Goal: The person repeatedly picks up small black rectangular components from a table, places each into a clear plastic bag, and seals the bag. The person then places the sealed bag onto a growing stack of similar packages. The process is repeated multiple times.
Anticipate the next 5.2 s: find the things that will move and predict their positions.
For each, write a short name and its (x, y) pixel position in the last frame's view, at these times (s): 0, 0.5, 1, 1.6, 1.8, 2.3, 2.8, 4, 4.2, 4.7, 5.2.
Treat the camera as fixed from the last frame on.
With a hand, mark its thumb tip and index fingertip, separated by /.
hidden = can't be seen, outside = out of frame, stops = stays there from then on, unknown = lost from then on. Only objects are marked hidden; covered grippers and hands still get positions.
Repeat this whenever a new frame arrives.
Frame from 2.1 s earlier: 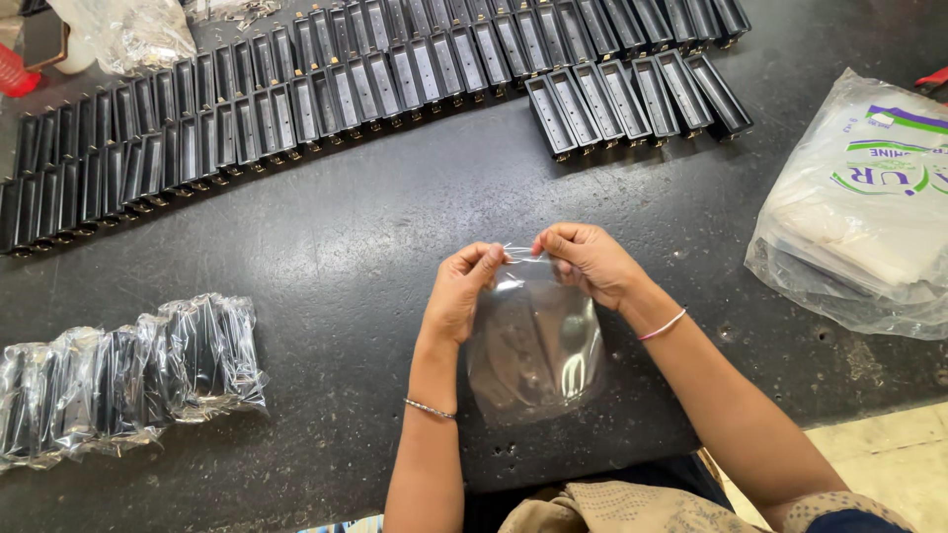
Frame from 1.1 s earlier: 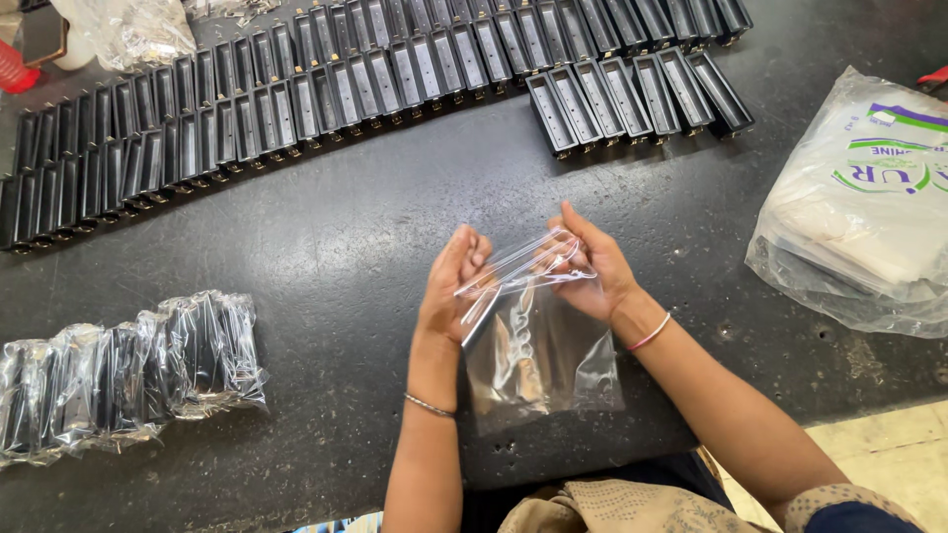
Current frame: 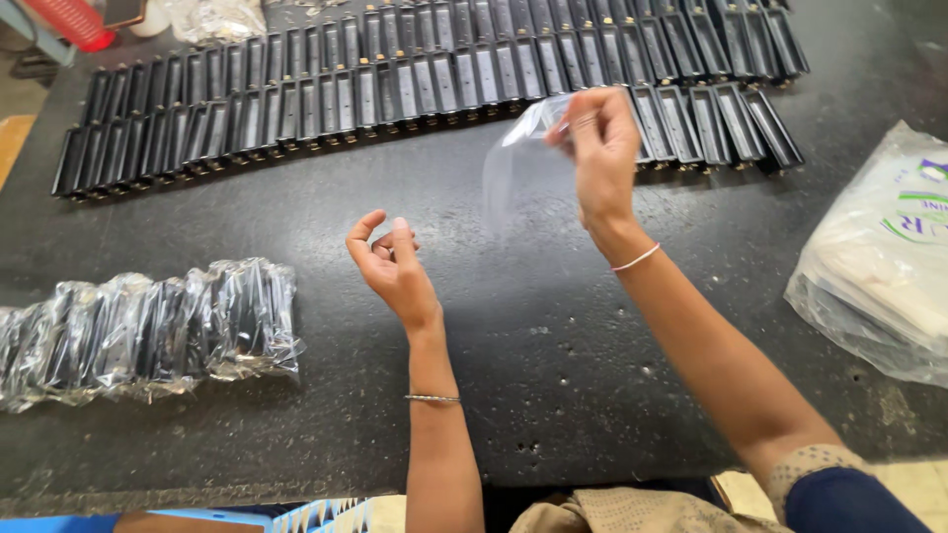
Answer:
clear plastic bag: (530, 160) (451, 251) (444, 256) (442, 266) (445, 265) (455, 265) (476, 262) (502, 248) (517, 244) (520, 241) (509, 259)
black rectangular component: (605, 133) (605, 133) (605, 133) (593, 140) (590, 184) (574, 255) (553, 263) (534, 244) (533, 242) (528, 239) (520, 255)
left hand: (399, 221)/(382, 214) (468, 227)/(465, 224) (499, 249)/(484, 243) (466, 246)/(469, 244) (477, 251)/(491, 243) (505, 261)/(513, 218) (527, 274)/(547, 228) (549, 277)/(567, 220) (553, 280)/(574, 220) (556, 290)/(580, 233) (563, 286)/(577, 224)
right hand: (577, 99)/(569, 114) (515, 254)/(511, 232) (497, 310)/(487, 270) (575, 186)/(595, 180) (573, 226)/(596, 226) (612, 237)/(619, 248) (580, 251)/(586, 263) (578, 249)/(568, 251) (575, 253)/(559, 249) (574, 254)/(557, 247) (561, 271)/(550, 269)

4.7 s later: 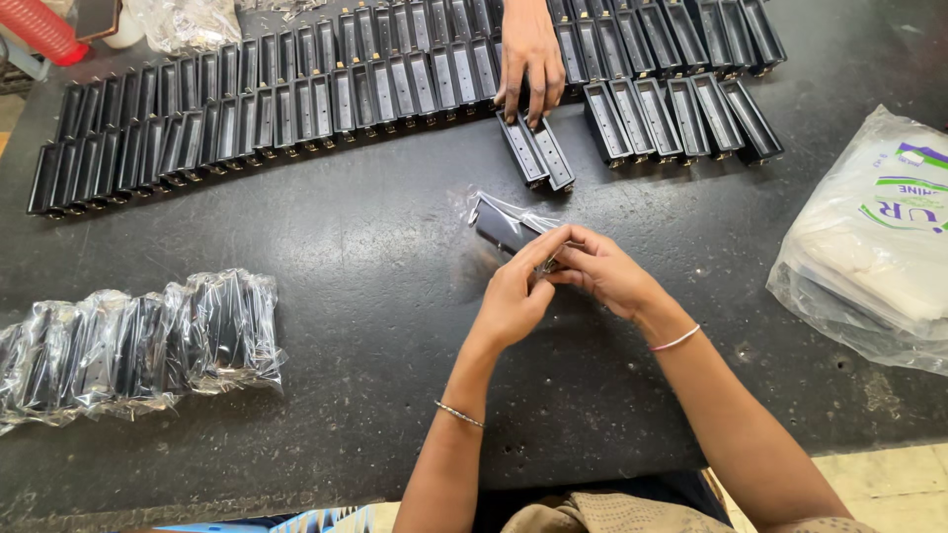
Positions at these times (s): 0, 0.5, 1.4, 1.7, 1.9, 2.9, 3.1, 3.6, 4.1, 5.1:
clear plastic bag: (504, 237) (494, 255) (520, 264) (522, 264) (525, 267) (534, 297) (537, 300) (539, 290) (551, 263) (537, 290)
black rectangular component: (514, 235) (505, 252) (521, 264) (524, 274) (520, 277) (531, 296) (532, 300) (537, 289) (554, 260) (533, 290)
left hand: (540, 284)/(561, 226) (547, 279)/(557, 218) (488, 235)/(479, 206) (527, 262)/(531, 240) (530, 265)/(529, 250) (510, 240)/(505, 250) (500, 241)/(501, 244) (515, 236)/(510, 242) (530, 273)/(494, 232) (539, 252)/(529, 225)
right hand: (557, 247)/(541, 242) (546, 265)/(535, 263) (583, 270)/(569, 265) (566, 281)/(557, 273) (584, 257)/(573, 252) (577, 241)/(567, 251) (564, 252)/(558, 253) (544, 262)/(546, 233) (562, 242)/(566, 212) (544, 273)/(533, 232)

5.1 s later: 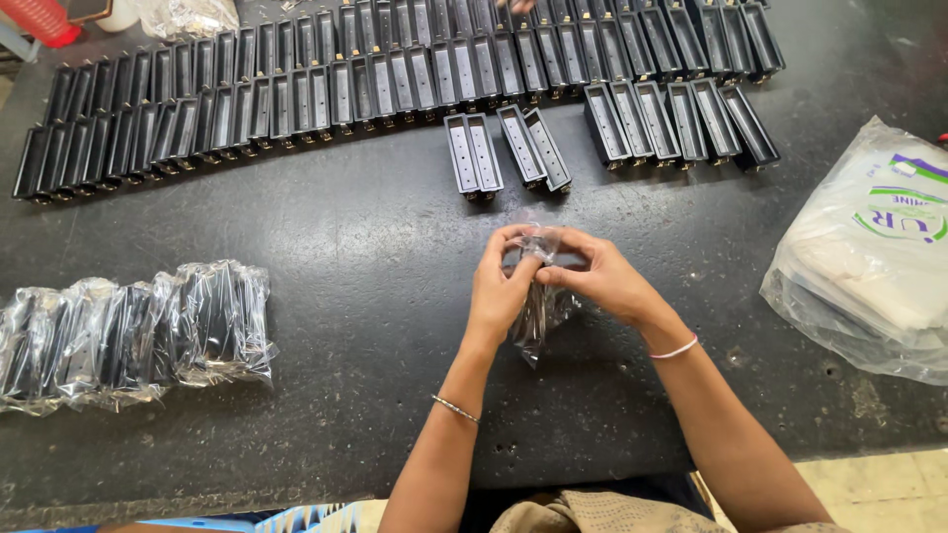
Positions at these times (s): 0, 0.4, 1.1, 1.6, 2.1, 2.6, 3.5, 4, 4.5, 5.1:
clear plastic bag: (535, 292) (536, 279) (529, 289) (539, 278) (546, 268) (551, 270) (568, 276) stops
black rectangular component: (532, 292) (533, 285) (525, 292) (534, 283) (539, 274) (543, 276) (561, 281) (551, 273) (557, 275) (559, 277)
left hand: (538, 253)/(528, 227) (551, 258)/(528, 226) (536, 256)/(520, 235) (546, 261)/(526, 239) (555, 268)/(538, 240) (551, 270)/(557, 246) (561, 277)/(580, 254) (551, 272)/(554, 241) (551, 272)/(562, 266) (554, 272)/(569, 247)
right hand: (542, 275)/(533, 234) (580, 230)/(555, 223) (588, 231)/(576, 222) (561, 254)/(550, 234) (569, 243)/(554, 236) (571, 243)/(563, 238) (578, 245)/(565, 250) (569, 245)/(558, 243) (571, 241)/(565, 234) (576, 243)/(566, 250)

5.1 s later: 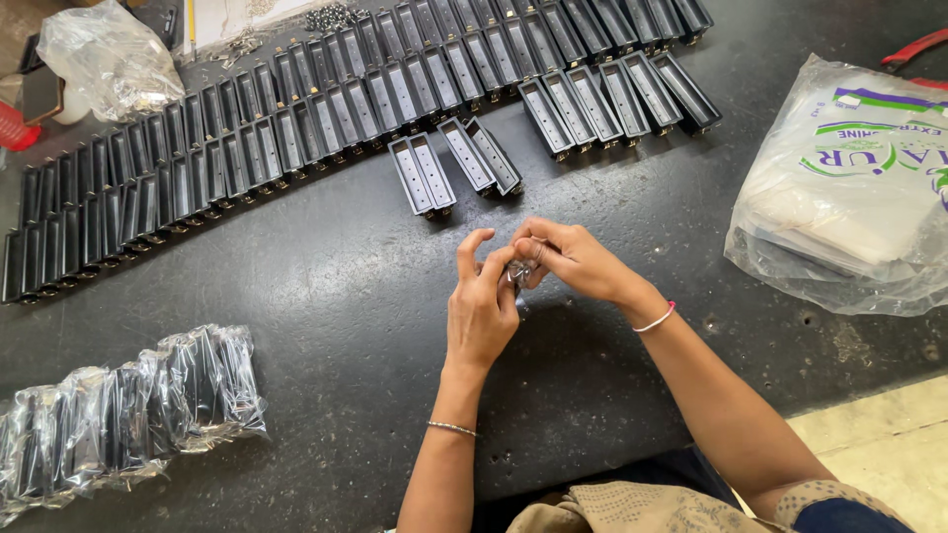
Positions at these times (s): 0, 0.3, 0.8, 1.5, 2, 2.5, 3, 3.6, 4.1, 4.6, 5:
clear plastic bag: (518, 274) (513, 271) (509, 270) (517, 267) (505, 272) (515, 262) (109, 360) outside outside hidden hidden
black rectangular component: (512, 280) (508, 276) (505, 276) (512, 273) (502, 272) (516, 264) (111, 361) outside outside hidden hidden
left hand: (507, 275)/(514, 250) (501, 269)/(502, 249) (509, 266)/(503, 250) (512, 265)/(512, 248) (503, 261)/(475, 235) (537, 284)/(486, 246) (161, 355)/(95, 356) outside outside (365, 280)/(323, 235) (423, 252)/(400, 231)
right hand: (521, 244)/(517, 252) (518, 281)/(504, 249) (516, 260)/(503, 250) (524, 250)/(510, 248) (517, 284)/(496, 239) (527, 246)/(509, 228) (505, 263)/(492, 259) (451, 296)/(452, 286) (456, 301)/(459, 288) (462, 333)/(464, 323) (758, 329)/(747, 316)

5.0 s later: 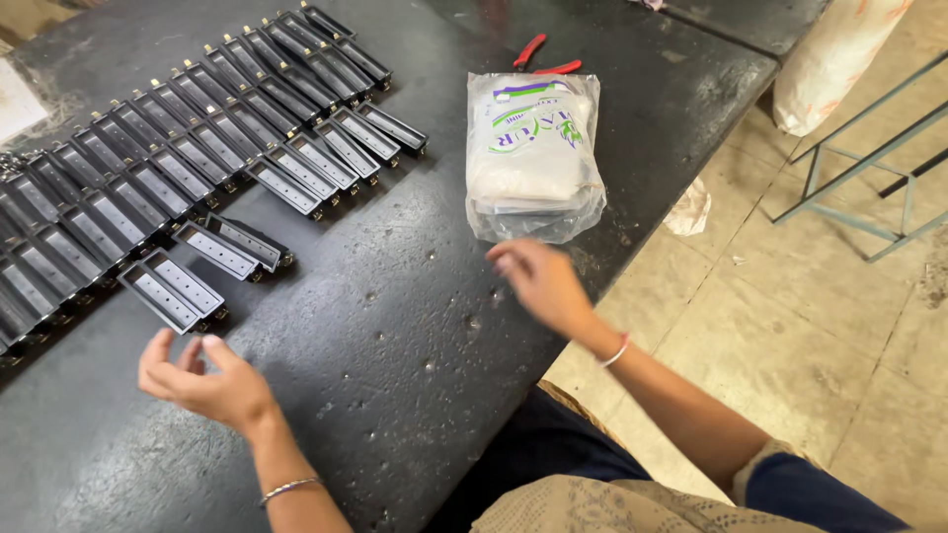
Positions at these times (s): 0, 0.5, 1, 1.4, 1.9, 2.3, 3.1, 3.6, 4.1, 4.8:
clear plastic bag: hidden hidden hidden hidden hidden (531, 223) (351, 299) (325, 348) (340, 361) (359, 370)
left hand: (211, 342)/(171, 333) (207, 360)/(179, 343) (256, 339)/(236, 318) (528, 249)/(533, 202) (534, 203)/(539, 175) (539, 189)/(536, 161) (297, 306)/(297, 299) (219, 321)/(232, 327) (251, 310)/(251, 304) (260, 302)/(279, 312)
right hand: (505, 262)/(496, 257) (516, 186)/(521, 165) (532, 174)/(536, 173) (539, 174)/(553, 171) (551, 166)/(559, 157) (544, 232)/(548, 229) (349, 287)/(342, 278) (275, 278)/(292, 293) (285, 295)/(282, 287) (291, 288)/(296, 299)

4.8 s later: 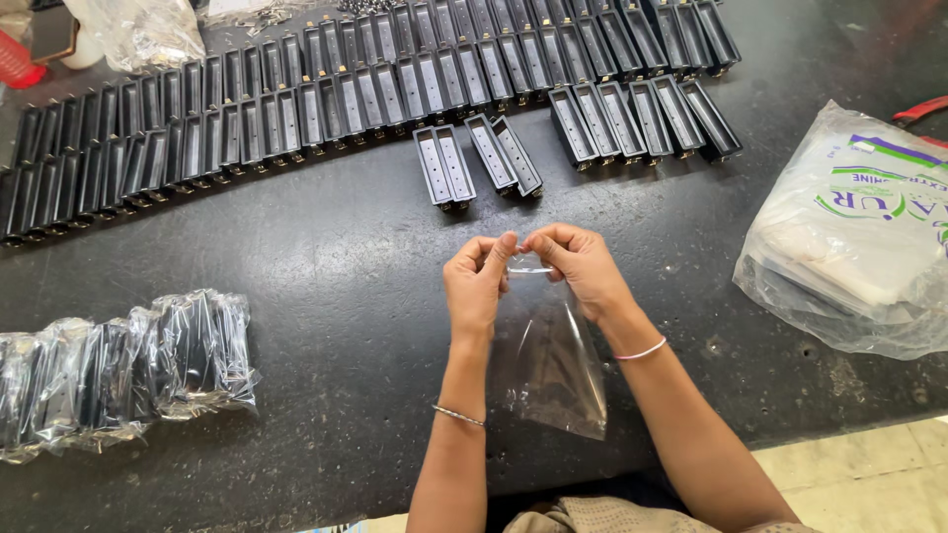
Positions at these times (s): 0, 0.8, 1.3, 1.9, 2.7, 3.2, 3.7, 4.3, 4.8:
clear plastic bag: (545, 346) (517, 334) (509, 243) (414, 291) (405, 277) (410, 284) (427, 285) (442, 298) (442, 304)
black rectangular component: (517, 155) (517, 155) (517, 155) (517, 155) (517, 155) (530, 159) (567, 223) (522, 275) (518, 274)
left hand: (508, 237)/(512, 253) (445, 235)/(445, 265) (415, 242)/(412, 240) (443, 257)/(422, 263) (434, 262)/(430, 253) (447, 263)/(444, 248) (463, 253)/(458, 247) (511, 255)/(508, 245) (491, 250)/(487, 241)
right hand: (534, 239)/(529, 250) (561, 242)/(537, 272) (572, 231)/(548, 238) (457, 327)/(460, 316) (471, 324)/(466, 291) (532, 221)/(543, 191) (602, 218)/(609, 234) (547, 267)/(557, 278) (550, 266)/(555, 276)

